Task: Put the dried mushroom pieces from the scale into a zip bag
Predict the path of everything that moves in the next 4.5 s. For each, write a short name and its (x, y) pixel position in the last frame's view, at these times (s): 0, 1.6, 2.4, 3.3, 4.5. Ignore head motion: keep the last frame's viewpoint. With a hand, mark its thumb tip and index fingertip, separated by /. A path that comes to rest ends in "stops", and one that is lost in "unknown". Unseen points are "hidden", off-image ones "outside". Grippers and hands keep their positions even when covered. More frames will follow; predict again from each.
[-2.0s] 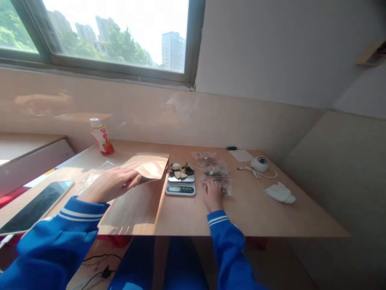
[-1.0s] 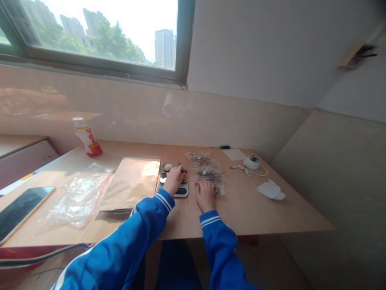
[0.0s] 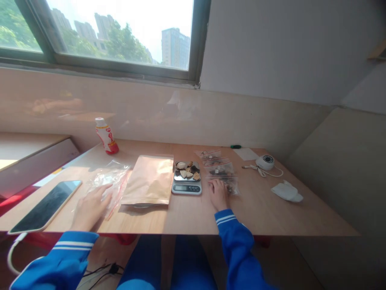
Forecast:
small clear zip bag: hidden (182, 207) (171, 180) (170, 182) (168, 183)
right hand: (213, 185)/(208, 184) (200, 204)/(202, 212) (195, 173)/(194, 171) (184, 177)/(182, 173) (189, 173)/(189, 174)

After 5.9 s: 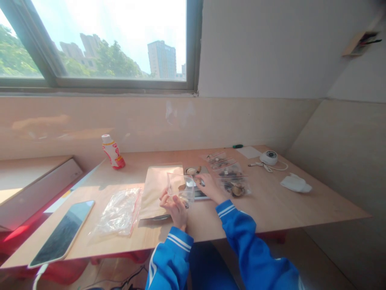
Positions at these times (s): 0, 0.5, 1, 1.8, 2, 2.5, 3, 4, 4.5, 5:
dried mushroom pieces: (192, 173) (181, 190) (179, 192) (179, 191) (178, 192) (179, 192) (179, 193) (181, 194) (182, 194) (188, 197)
right hand: (197, 182)/(195, 178) (200, 169)/(200, 166) (199, 171)/(195, 166) (189, 165)/(185, 164) (192, 169)/(188, 170) (189, 179)/(190, 180) (192, 163)/(186, 170) (194, 164)/(188, 171) (189, 192)/(192, 176) (199, 182)/(192, 180)

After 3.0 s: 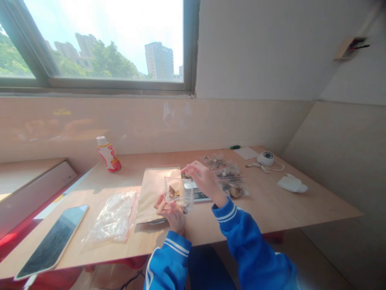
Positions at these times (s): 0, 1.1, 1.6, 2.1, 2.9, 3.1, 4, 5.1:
small clear zip bag: (179, 195) (180, 195) (181, 195) (186, 195) (195, 202) (195, 204) (202, 204) (202, 202)
dried mushroom pieces: (177, 196) (179, 197) (179, 197) (185, 200) (192, 207) (192, 208) (201, 208) (202, 206)
right hand: (189, 165)/(183, 172) (191, 167)/(185, 173) (186, 195)/(189, 178) (197, 184)/(189, 182) (203, 189)/(198, 185) (201, 196)/(199, 196) (213, 192)/(210, 196) (218, 191)/(216, 192)

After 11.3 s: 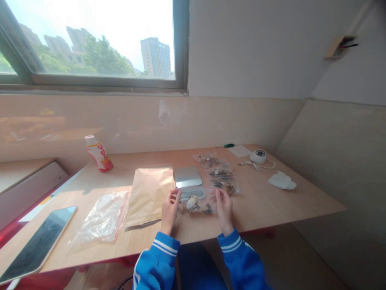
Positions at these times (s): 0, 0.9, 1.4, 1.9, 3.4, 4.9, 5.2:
dried mushroom pieces: (197, 205) (193, 208) (194, 208) (195, 209) (194, 210) stops
right hand: (217, 190)/(214, 191) (210, 192)/(209, 192) (209, 193)/(208, 193) (211, 193)/(210, 193) (208, 194)/(205, 193) stops

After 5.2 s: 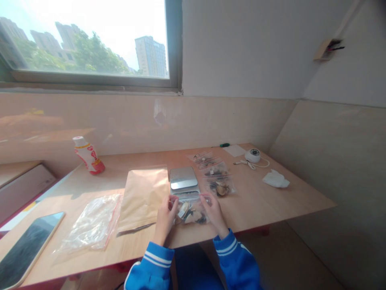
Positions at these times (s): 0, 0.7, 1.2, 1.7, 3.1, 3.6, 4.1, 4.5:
right hand: (201, 196)/(200, 195) (201, 196)/(200, 196) (198, 199)/(196, 198) (199, 198)/(197, 202) (196, 201)/(195, 201) stops

